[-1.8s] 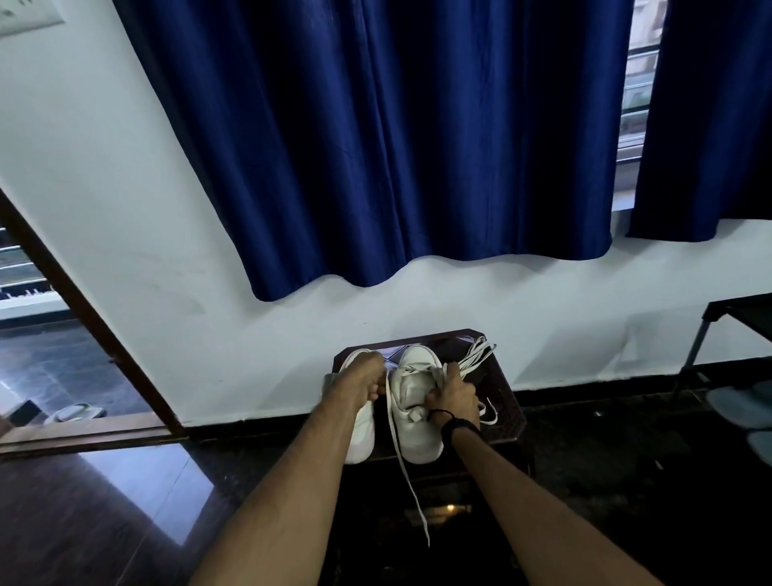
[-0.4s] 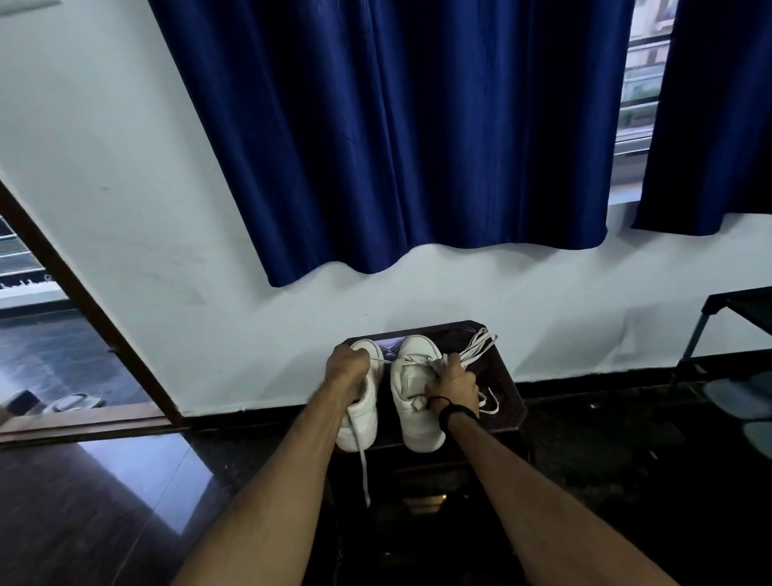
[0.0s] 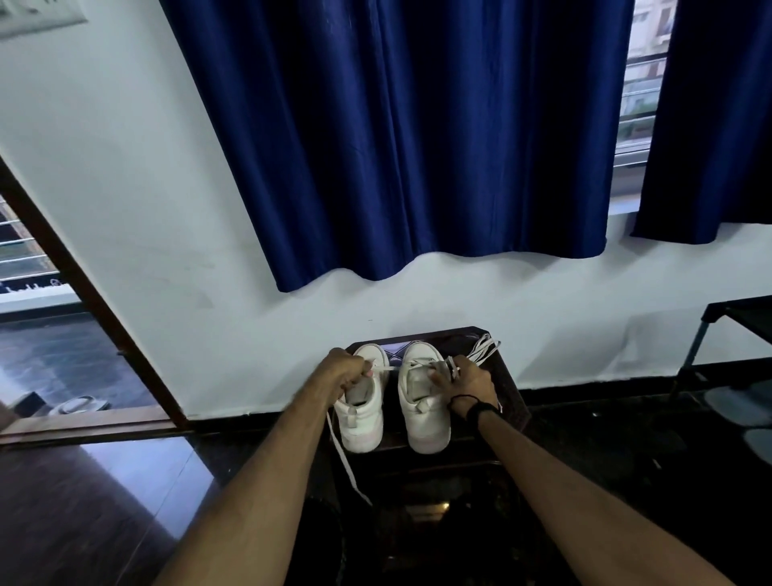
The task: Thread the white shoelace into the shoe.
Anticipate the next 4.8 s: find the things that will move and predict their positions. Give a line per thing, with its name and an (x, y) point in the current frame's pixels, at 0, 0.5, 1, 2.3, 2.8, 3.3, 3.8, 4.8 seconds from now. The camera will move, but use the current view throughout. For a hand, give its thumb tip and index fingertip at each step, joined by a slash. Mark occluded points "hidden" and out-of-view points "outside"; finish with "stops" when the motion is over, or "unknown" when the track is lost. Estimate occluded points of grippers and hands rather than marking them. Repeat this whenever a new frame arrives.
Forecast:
white shoelace: (339, 389) (442, 359) (426, 360) (405, 365) (401, 368) (401, 369) (398, 366) (362, 384)
left hand: (367, 373)/(365, 378) (365, 371)/(354, 370) (414, 356)/(415, 370) (384, 373)/(396, 373) (390, 373)/(396, 372) (396, 367)/(396, 371) (389, 371)/(392, 371) (343, 334)/(342, 339)
right hand: (430, 370)/(448, 377) (451, 330)/(443, 340) (463, 318)/(451, 313) (428, 350)/(425, 351) (417, 371)/(424, 371) (403, 375)/(422, 377) (407, 385)/(425, 385) (414, 375)/(422, 363)

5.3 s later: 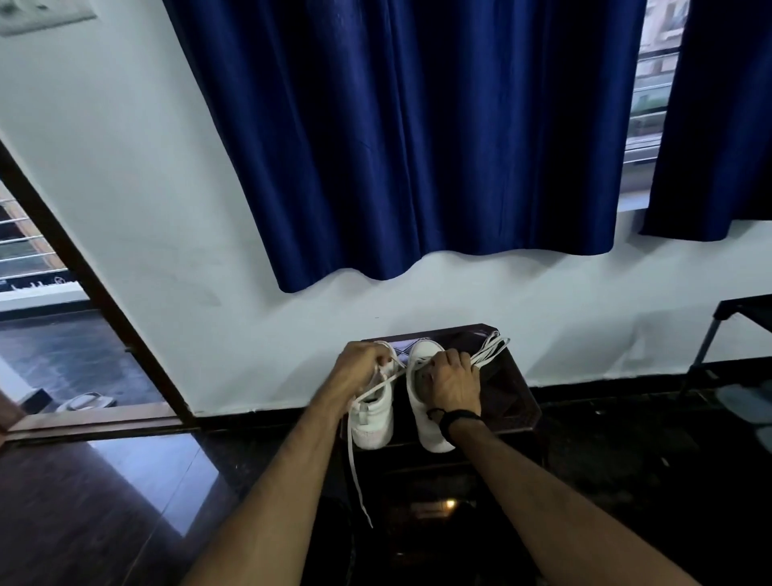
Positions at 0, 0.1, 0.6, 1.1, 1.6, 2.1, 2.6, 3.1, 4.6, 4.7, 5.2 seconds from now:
white shoelace: (378, 385) (377, 385) (381, 389) (389, 413) (405, 396) (404, 386) (404, 377) (403, 367) (423, 364) (424, 359) (437, 362)
left hand: (388, 358)/(384, 368) (372, 348)/(367, 358) (378, 364)/(369, 371) (402, 404)/(395, 414) (402, 385)/(402, 397) (408, 385)/(409, 397) (396, 373)/(391, 366) (389, 368)/(388, 375) (438, 342)/(444, 352) (426, 344)/(435, 358) (428, 365)/(426, 366)
right hand: (427, 388)/(438, 385) (426, 377)/(439, 380) (448, 376)/(454, 348) (443, 378)/(452, 347) (445, 375)/(451, 347) (443, 384)/(446, 360) (440, 386)/(442, 361) (447, 386)/(450, 356) (437, 342)/(434, 345) (435, 346)/(435, 345) (455, 366)/(453, 372)

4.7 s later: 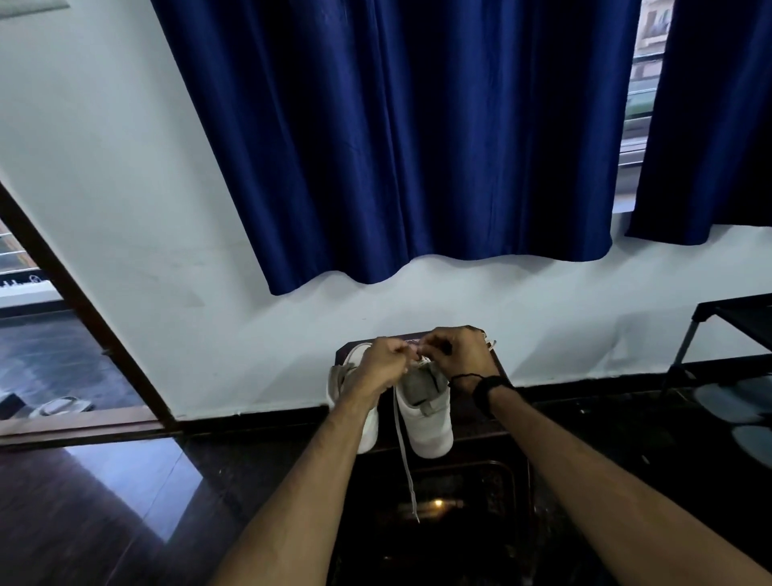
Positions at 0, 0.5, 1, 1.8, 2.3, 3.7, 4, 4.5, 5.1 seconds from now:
white shoelace: (410, 362) (423, 365) (432, 367) (434, 364) (430, 365) (449, 372) (450, 360) (453, 365) (460, 347)
left hand: (412, 348)/(421, 361) (414, 369)/(413, 370) (425, 363)/(426, 362) (426, 359)/(425, 362) (429, 370)/(425, 372) (404, 390)/(396, 357) (407, 387)/(396, 359) (409, 378)/(396, 365) (436, 364)/(430, 345)
right hand: (421, 349)/(421, 348) (441, 369)/(439, 375) (438, 379)/(435, 372) (444, 362)/(436, 372) (438, 360)/(437, 367) (462, 377)/(456, 374) (472, 345)/(464, 355) (464, 367)/(460, 379) (479, 325)/(472, 326)

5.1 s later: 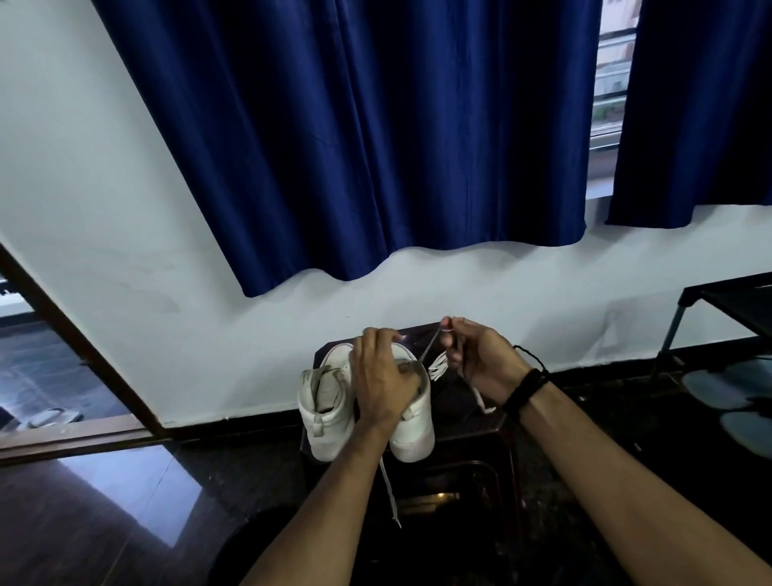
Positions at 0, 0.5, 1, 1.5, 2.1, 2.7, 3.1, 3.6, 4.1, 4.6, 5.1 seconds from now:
white shoelace: (431, 347) (418, 366) (393, 364) (381, 373) (374, 380) (372, 386) (382, 367) (348, 383) (333, 371) (363, 378) (368, 409)
left hand: (409, 365)/(402, 346) (399, 360)/(401, 375) (406, 344)/(392, 358) (368, 386)/(367, 388) (349, 381)/(361, 379) (350, 382)/(360, 379) (344, 371)/(355, 369) (302, 336)/(309, 340) (306, 336)/(303, 349) (346, 383)/(356, 388) (348, 401)/(344, 407)
right hand: (449, 323)/(442, 325) (457, 336)/(445, 335) (401, 365)/(391, 363) (405, 368)/(395, 367) (389, 373)/(388, 376) (382, 371)/(383, 377) (421, 341)/(412, 332) (402, 392)/(399, 351) (412, 378)/(423, 364) (415, 381)/(416, 371) (410, 383)/(419, 373)

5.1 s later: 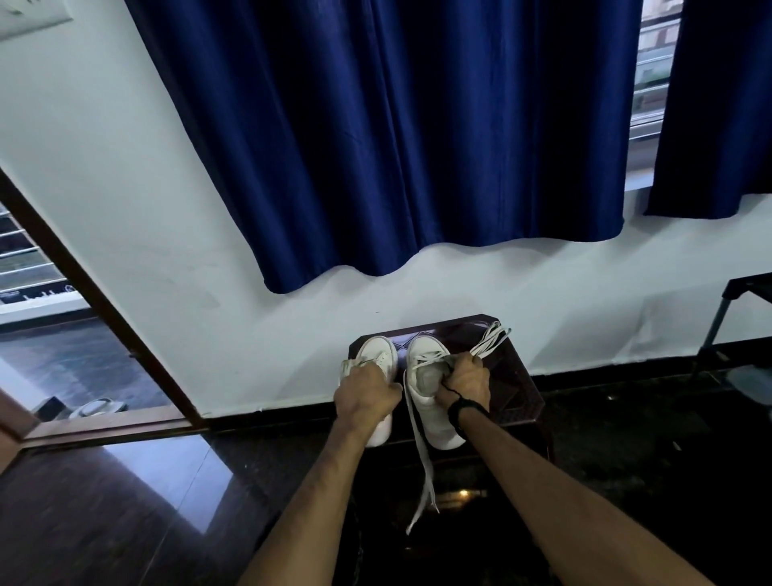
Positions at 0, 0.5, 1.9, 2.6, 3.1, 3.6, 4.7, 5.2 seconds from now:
white shoelace: (409, 396) (410, 383) (411, 393) (413, 387) (407, 381) (396, 353) (445, 359) (425, 359)
left hand: (389, 388)/(385, 395) (410, 365)/(398, 382) (398, 382)/(417, 381) (408, 377)/(409, 376) (406, 360)/(395, 361) (393, 330)/(396, 335) (447, 347)/(445, 365) (420, 335)/(428, 347)
right hand: (447, 373)/(455, 364) (448, 371)/(454, 361) (452, 376)/(456, 363) (446, 375)/(452, 361) (447, 379)/(451, 363) (430, 349)/(418, 352) (461, 355)/(458, 348) (499, 377)/(491, 359)

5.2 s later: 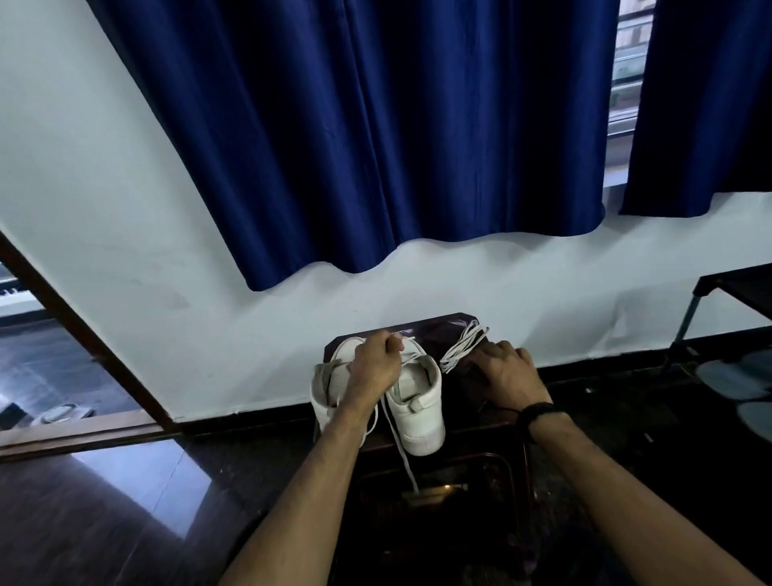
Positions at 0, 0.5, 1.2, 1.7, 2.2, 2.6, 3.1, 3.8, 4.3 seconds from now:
white shoelace: (399, 362) (418, 362) (425, 358) (425, 359) (426, 359) (427, 356) (439, 355) (458, 357) (423, 357)
left hand: (394, 337)/(403, 350) (412, 352)/(404, 356) (415, 356)/(411, 360) (417, 358)/(412, 360) (415, 353)/(412, 358) (416, 353)/(414, 360) (427, 364)/(411, 355) (406, 384)/(389, 368) (392, 377)/(375, 381)
right hand: (476, 380)/(468, 361) (424, 359)/(426, 361) (429, 362)/(427, 358) (429, 362)/(425, 360) (428, 363)/(425, 362) (432, 355)/(429, 358) (488, 329)/(488, 333) (494, 313)/(495, 324) (443, 347)/(436, 358)

